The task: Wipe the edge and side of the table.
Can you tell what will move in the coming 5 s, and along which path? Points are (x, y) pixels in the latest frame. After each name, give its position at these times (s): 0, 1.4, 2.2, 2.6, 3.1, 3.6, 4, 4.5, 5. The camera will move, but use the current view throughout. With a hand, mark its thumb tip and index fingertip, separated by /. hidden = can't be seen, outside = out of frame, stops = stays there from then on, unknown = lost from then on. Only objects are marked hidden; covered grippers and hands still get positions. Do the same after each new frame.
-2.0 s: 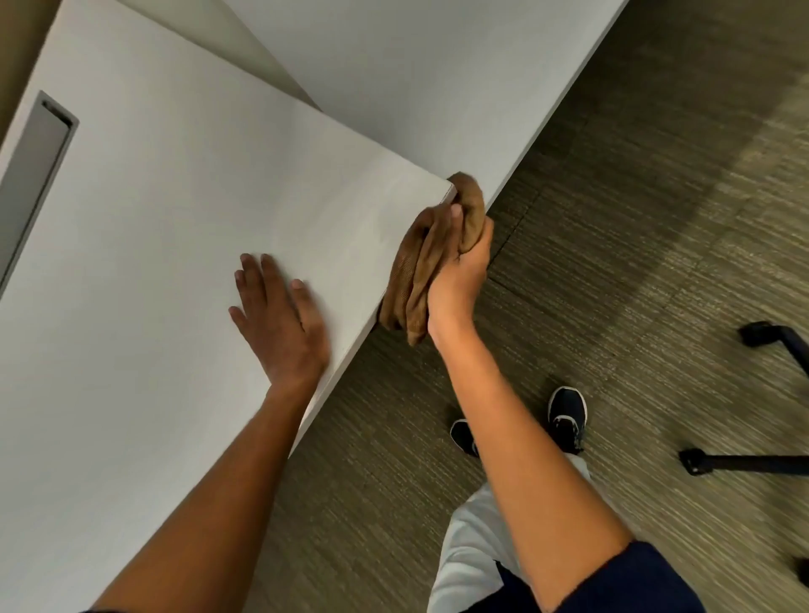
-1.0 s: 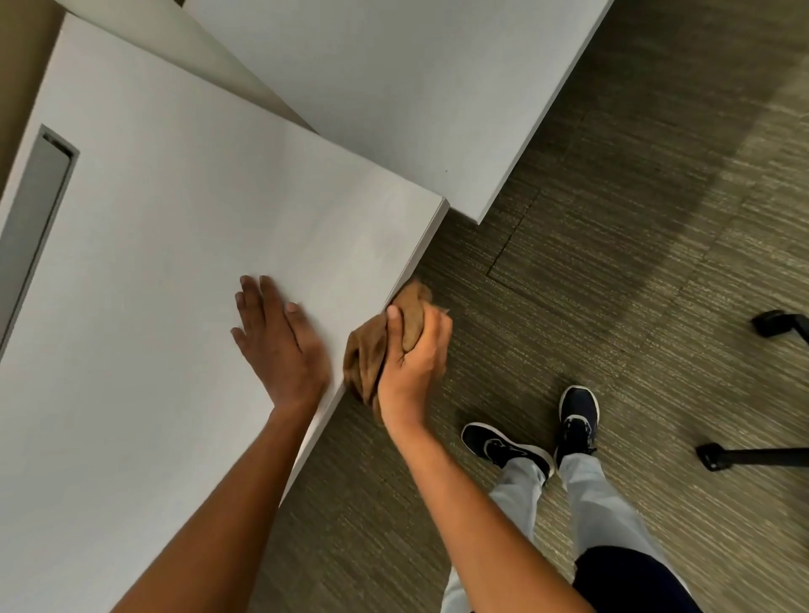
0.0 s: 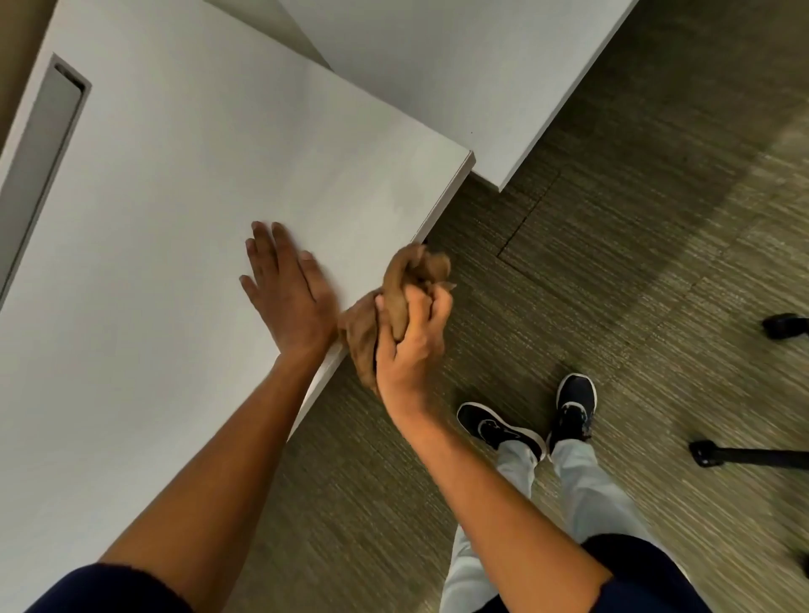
brown rag: (386, 313) (419, 269) (344, 390) (394, 306) (456, 216) (390, 303) (369, 396) (531, 214) (535, 168)
left hand: (297, 256)/(269, 227) (297, 254)/(269, 226) (298, 255)/(273, 226) (297, 254)/(271, 227) (300, 257)/(272, 228) (299, 256)/(272, 227) (299, 259)/(273, 231) (302, 254)/(270, 230) (358, 118)/(315, 119)
right hand: (385, 298)/(391, 289) (428, 238)/(438, 225) (340, 370)/(348, 352) (408, 267)/(416, 261) (482, 152)/(492, 145) (403, 266)/(407, 260) (360, 364)/(366, 353) (545, 152)/(533, 151) (555, 89)/(520, 133)

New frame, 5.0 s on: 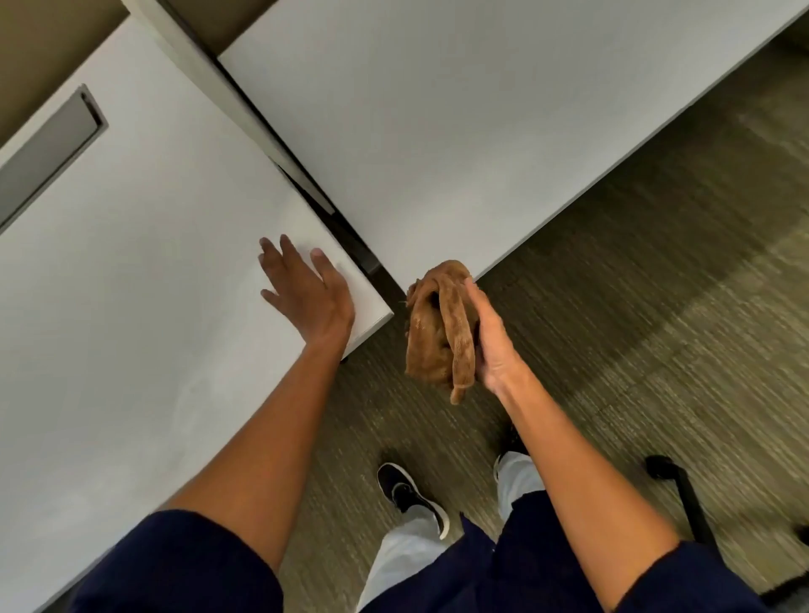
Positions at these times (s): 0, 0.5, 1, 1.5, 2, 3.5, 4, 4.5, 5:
brown rag: (441, 326) (420, 320) (383, 287) (338, 224) (347, 230) (340, 223) (407, 293) (366, 245) (324, 209)
left hand: (311, 254)/(280, 240) (317, 259)/(290, 237) (320, 260)/(291, 235) (321, 259)/(290, 234) stops
right hand: (462, 281)/(442, 290) (402, 282)/(393, 284) (364, 261)/(359, 247) (305, 191)/(300, 187) (311, 191)/(307, 197) (305, 186)/(304, 193) (367, 265)/(362, 269) (327, 212)/(324, 215) (290, 178)/(298, 175)

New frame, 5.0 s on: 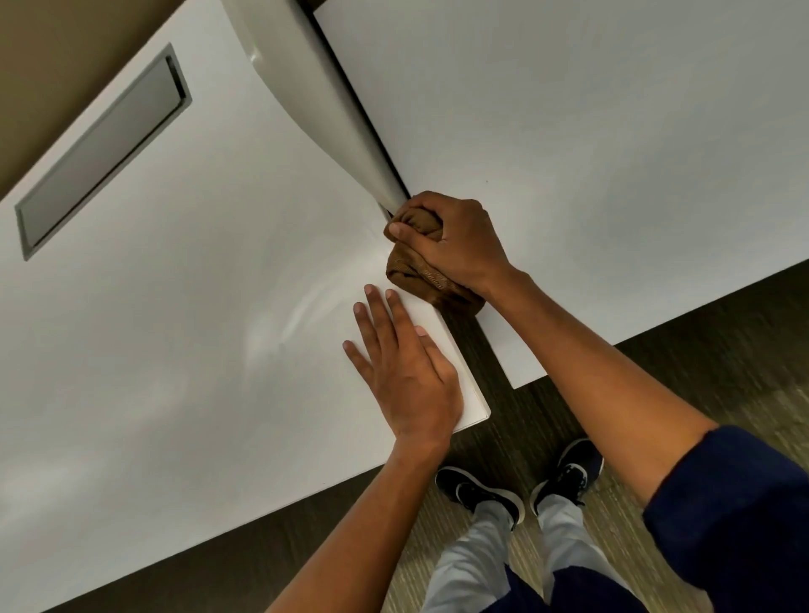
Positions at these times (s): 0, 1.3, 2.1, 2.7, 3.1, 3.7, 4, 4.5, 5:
brown rag: (425, 263) (480, 326) (509, 386) (433, 266) (437, 265) (454, 298) (483, 356) (520, 427) (494, 469)
left hand: (419, 331)/(382, 291) (414, 329)/(380, 291) (413, 333)/(382, 293) (416, 332)/(382, 292) (415, 332)/(380, 292) (416, 329)/(383, 289) (413, 328)/(382, 290) (414, 328)/(382, 290) (399, 329)/(384, 292)
right hand: (392, 224)/(400, 214) (434, 276)/(424, 274) (468, 335)/(456, 333) (405, 232)/(397, 218) (397, 223)/(392, 215) (414, 254)/(409, 252) (445, 305)/(437, 300) (482, 375)/(470, 366) (507, 408)/(497, 397)

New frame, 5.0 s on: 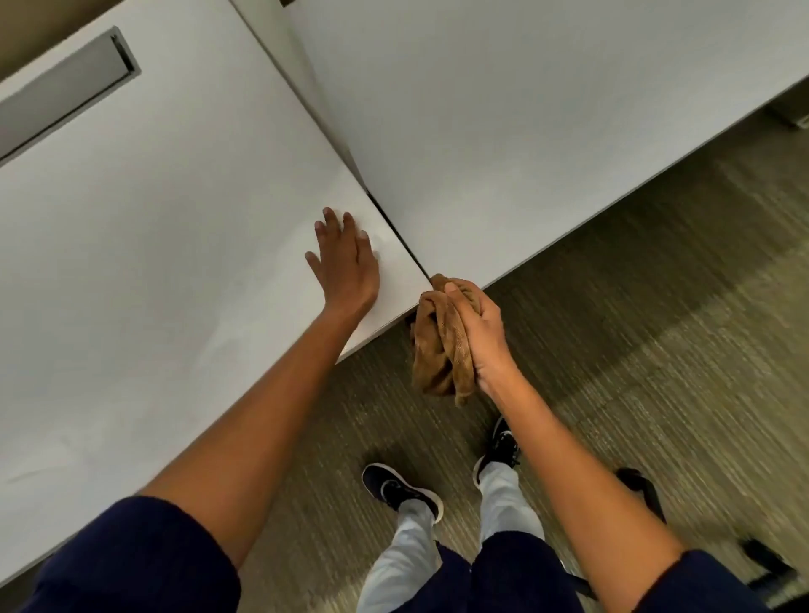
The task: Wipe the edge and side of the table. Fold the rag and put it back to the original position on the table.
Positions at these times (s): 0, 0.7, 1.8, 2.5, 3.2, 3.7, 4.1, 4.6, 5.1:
brown rag: (442, 340) (353, 376) (214, 480) (191, 313) (226, 248) (126, 158) (206, 244) (213, 249) (195, 238)
left hand: (356, 235)/(339, 212) (247, 343)/(222, 299) (97, 388)/(120, 350) (155, 297)/(159, 285) (168, 251)/(165, 236) (33, 172)/(18, 138) (174, 316)/(169, 297) (195, 328)/(177, 301) (168, 302)/(154, 286)
right hand: (448, 284)/(439, 281) (384, 337)/(382, 339) (208, 414)/(226, 403) (188, 260)/(239, 231) (283, 249)/(256, 187) (197, 132)/(164, 109) (302, 260)/(265, 257) (292, 271)/(265, 250) (268, 254)/(260, 232)

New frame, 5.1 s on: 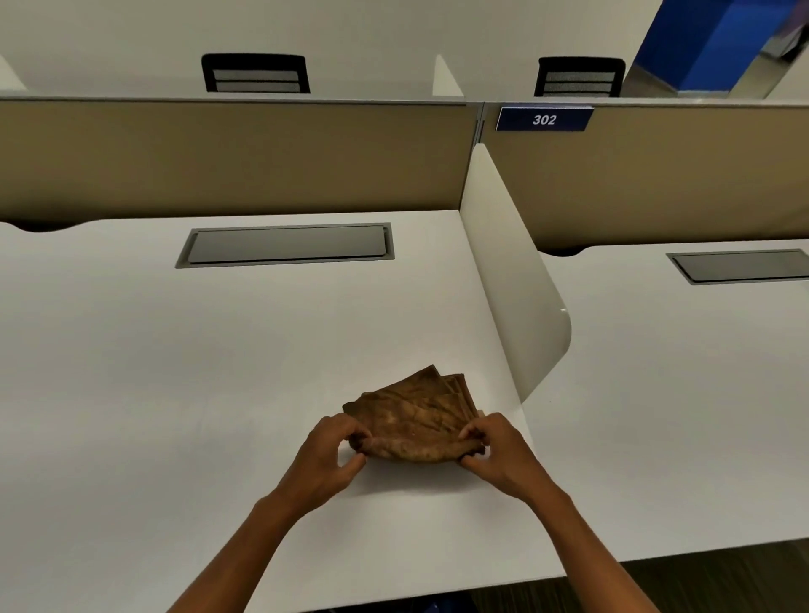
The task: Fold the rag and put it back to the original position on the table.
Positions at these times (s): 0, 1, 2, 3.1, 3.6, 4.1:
brown rag: (413, 418) (435, 425) (447, 425) (411, 397) (409, 342) (425, 249)
left hand: (368, 456)/(370, 442) (422, 432)/(409, 403) (436, 427)/(418, 411) (426, 385)/(439, 326) (408, 292)/(399, 246) (397, 250)/(378, 227)
right hand: (456, 458)/(461, 440) (481, 436)/(497, 414) (445, 446)/(447, 408) (430, 403)/(427, 346) (409, 329)/(414, 330) (432, 235)/(433, 242)

